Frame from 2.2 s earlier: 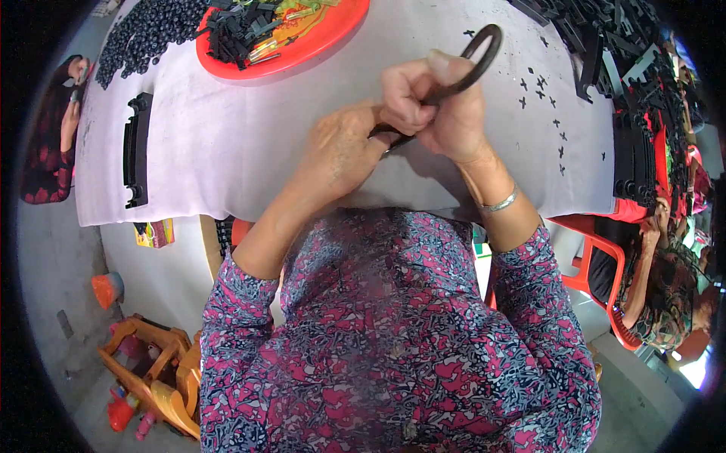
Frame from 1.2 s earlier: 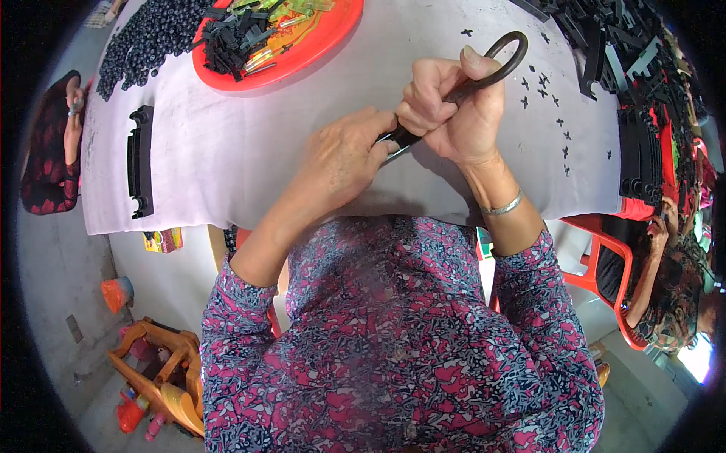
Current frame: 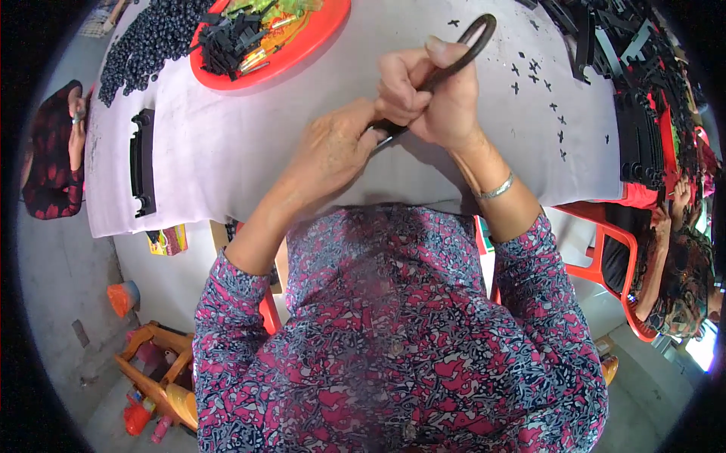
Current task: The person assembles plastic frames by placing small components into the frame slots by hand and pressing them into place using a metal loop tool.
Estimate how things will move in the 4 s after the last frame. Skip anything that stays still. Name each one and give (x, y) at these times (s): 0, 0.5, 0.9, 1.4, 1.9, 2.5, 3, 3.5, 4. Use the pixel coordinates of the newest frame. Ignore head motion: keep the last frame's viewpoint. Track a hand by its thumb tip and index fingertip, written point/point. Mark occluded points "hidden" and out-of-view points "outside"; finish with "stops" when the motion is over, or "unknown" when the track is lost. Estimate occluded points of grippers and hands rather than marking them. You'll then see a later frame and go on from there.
metal loop tool: (430, 84) (449, 74) (440, 79) (447, 75) (442, 75) (435, 75) (367, 101) (343, 109) (332, 119)
black plastic frame: (382, 133) (382, 132) (381, 134) (379, 136) (384, 136) (381, 132) (353, 159) (334, 159) (322, 165)
left hand: (377, 133)/(385, 119) (380, 138)/(376, 125) (381, 138)/(380, 121) (375, 142)/(373, 130) (375, 141)/(376, 125) (374, 135)/(374, 126) (353, 139)/(346, 132) (335, 130)/(329, 114) (325, 138)/(321, 124)
right hand: (424, 39)/(412, 104) (466, 22)/(444, 88) (455, 29)/(433, 97) (461, 27)/(440, 90) unknown

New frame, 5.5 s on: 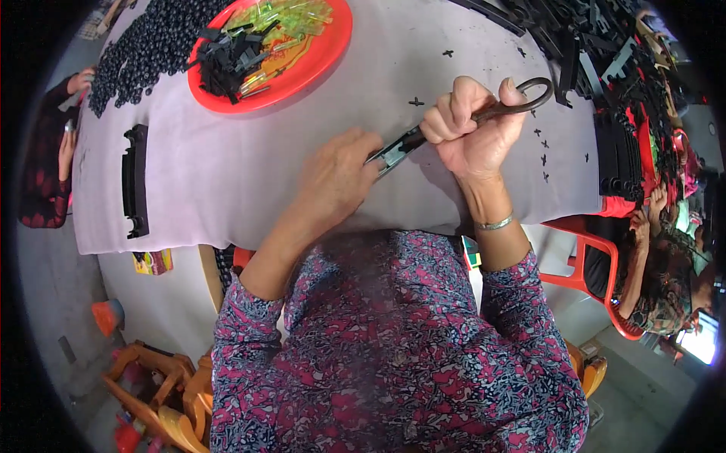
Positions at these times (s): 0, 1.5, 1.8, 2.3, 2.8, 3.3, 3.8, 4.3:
metal loop tool: (481, 116) (450, 129) (459, 123) (457, 124) (456, 125) (449, 122) (473, 114) (537, 123)
black plastic frame: (383, 159) (382, 165) (382, 162) (381, 164) (380, 164) (379, 164) (374, 163) (373, 186)
left hand: (378, 161)/(370, 154) (376, 166)/(375, 155) (378, 165)/(371, 155) (377, 167)/(370, 158) (376, 166)/(371, 155) (374, 167)/(375, 152) (370, 168)/(364, 158) (360, 194)/(377, 171)
right hand: (518, 80)/(472, 125) (478, 89)/(437, 141) (486, 83)/(447, 134) (483, 85)/(444, 135) (485, 83)/(443, 134) (473, 81)/(433, 134) (504, 77)/(458, 125) (578, 93)/(530, 125)

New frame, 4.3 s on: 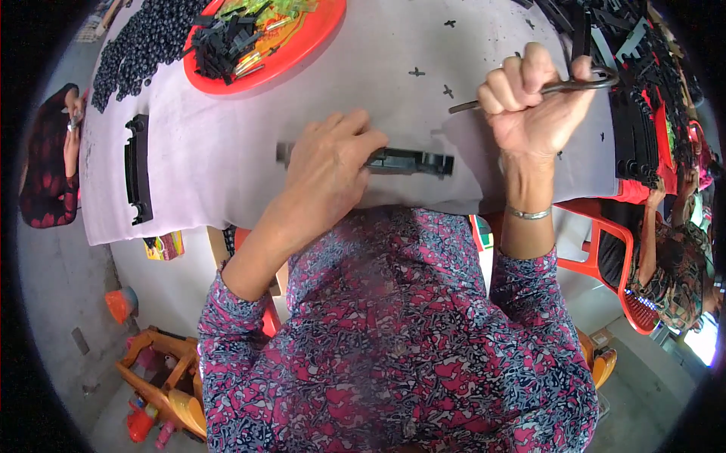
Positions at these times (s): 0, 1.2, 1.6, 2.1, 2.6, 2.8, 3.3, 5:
metal loop tool: (547, 88) (509, 114) (468, 118) (465, 117) (465, 117) (464, 118) (458, 124) (463, 114)
black plastic frame: (374, 159) (359, 167) (363, 162) stops
left hand: (361, 168)/(378, 143) (342, 186)/(357, 138) (365, 182)/(370, 169) (366, 181)/(372, 166) stops
right hand: (590, 59)/(539, 90) (549, 75)/(494, 122) (504, 74)/(451, 131) (502, 73)/(451, 128) (501, 72)/(450, 127) (498, 72)/(448, 129) (493, 74)/(443, 137) (493, 65)/(449, 125)

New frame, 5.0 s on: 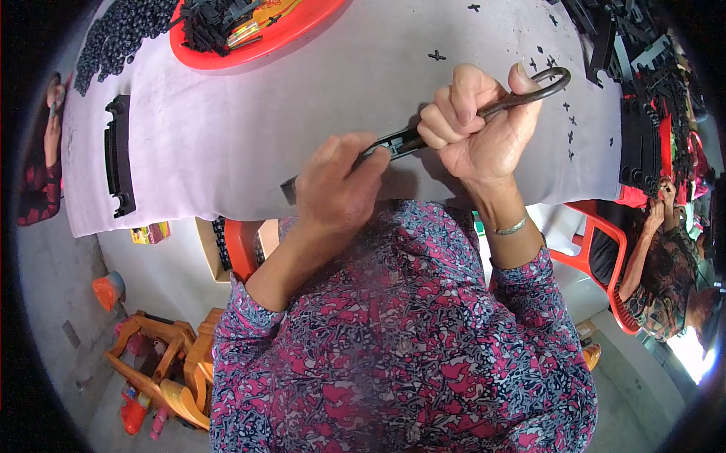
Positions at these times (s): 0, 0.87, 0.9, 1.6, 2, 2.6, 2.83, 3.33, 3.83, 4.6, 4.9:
metal loop tool: (491, 110) (492, 113) (493, 112) (490, 114) (467, 125) (465, 139) (463, 136) (447, 148) (470, 133) (488, 113) (497, 114)
left hand: (373, 166)/(384, 152) (382, 163)/(384, 146) (383, 163)/(384, 146) (380, 164)/(385, 148) (382, 161)/(385, 147) (389, 161)/(388, 147) (388, 158)/(390, 144) (387, 173)/(390, 151) (387, 161)/(390, 144) stops
right hand: (527, 63)/(476, 119) (528, 66)/(475, 122) (530, 68)/(477, 122) (531, 68)/(476, 125) (513, 72)/(444, 143) (513, 75)/(446, 153) (511, 73)/(446, 156) (459, 129)/(430, 170) (513, 70)/(445, 145) (536, 70)/(472, 126) (545, 73)/(477, 127)

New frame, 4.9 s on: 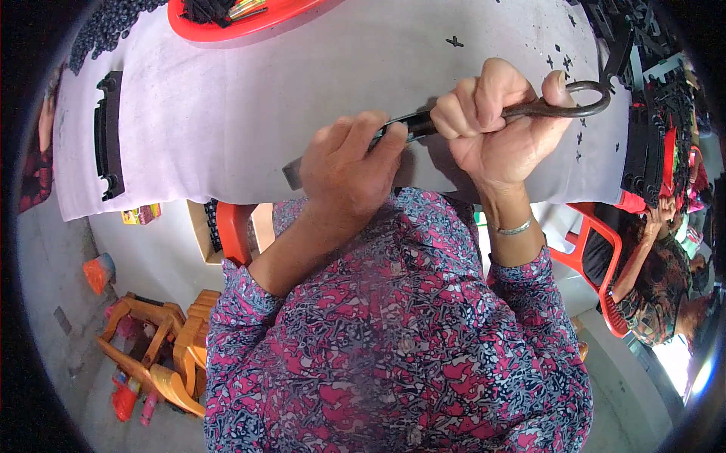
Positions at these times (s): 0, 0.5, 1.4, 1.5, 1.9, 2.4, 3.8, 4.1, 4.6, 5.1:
metal loop tool: (516, 110) (512, 103) (495, 102) (535, 101) (503, 56) (487, 89) stops
black plastic frame: (383, 130) (388, 130) (388, 124) (391, 125) (406, 128) (388, 139) (389, 140) (389, 140) (375, 139) (347, 146)
left hand: (390, 147)/(397, 130) (391, 149)/(399, 131) (397, 139)/(395, 128) (398, 140)/(395, 126) (390, 152)/(391, 116) (368, 158)/(369, 134) (372, 154)/(375, 131) (375, 153)/(374, 131) (374, 153)/(372, 127) (349, 157)/(352, 127)
right hand: (570, 75)/(495, 121) (558, 61)/(493, 114) (553, 63)/(464, 123) (613, 74)/(503, 109) (488, 43)/(490, 60) (434, 158)/(446, 124) (432, 139)/(445, 117) (432, 124)/(445, 112) (397, 164)/(395, 149) (366, 165)/(374, 159)

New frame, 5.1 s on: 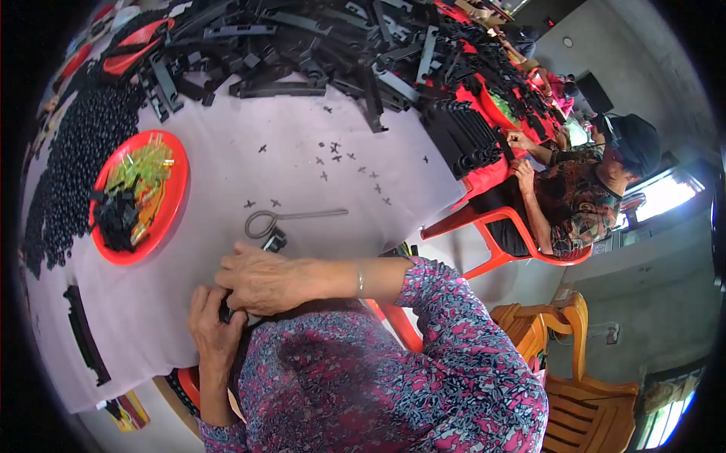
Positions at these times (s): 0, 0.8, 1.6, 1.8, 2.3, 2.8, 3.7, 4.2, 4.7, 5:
black plastic frame: (229, 305) (236, 293) (237, 293) (240, 299) (249, 275) (251, 278) (254, 278) (256, 280) (263, 281) (263, 280)
left hand: (235, 311)/(225, 291) (240, 309)/(223, 291) (240, 311)/(224, 294) (241, 316)/(224, 299) (254, 297)/(242, 280) (254, 296)/(246, 284) (258, 294)/(248, 281) (258, 299)/(249, 286) (266, 306)/(258, 289) (264, 301)/(256, 284)
right hand: (247, 311)/(250, 305) (243, 255)/(242, 249) (263, 223)/(271, 208) (282, 229)/(282, 217) (293, 213)/(292, 206) (284, 219)/(284, 207) (301, 216)/(295, 209) (284, 285)/(276, 263) (288, 300)/(277, 283) (283, 228)/(282, 212)

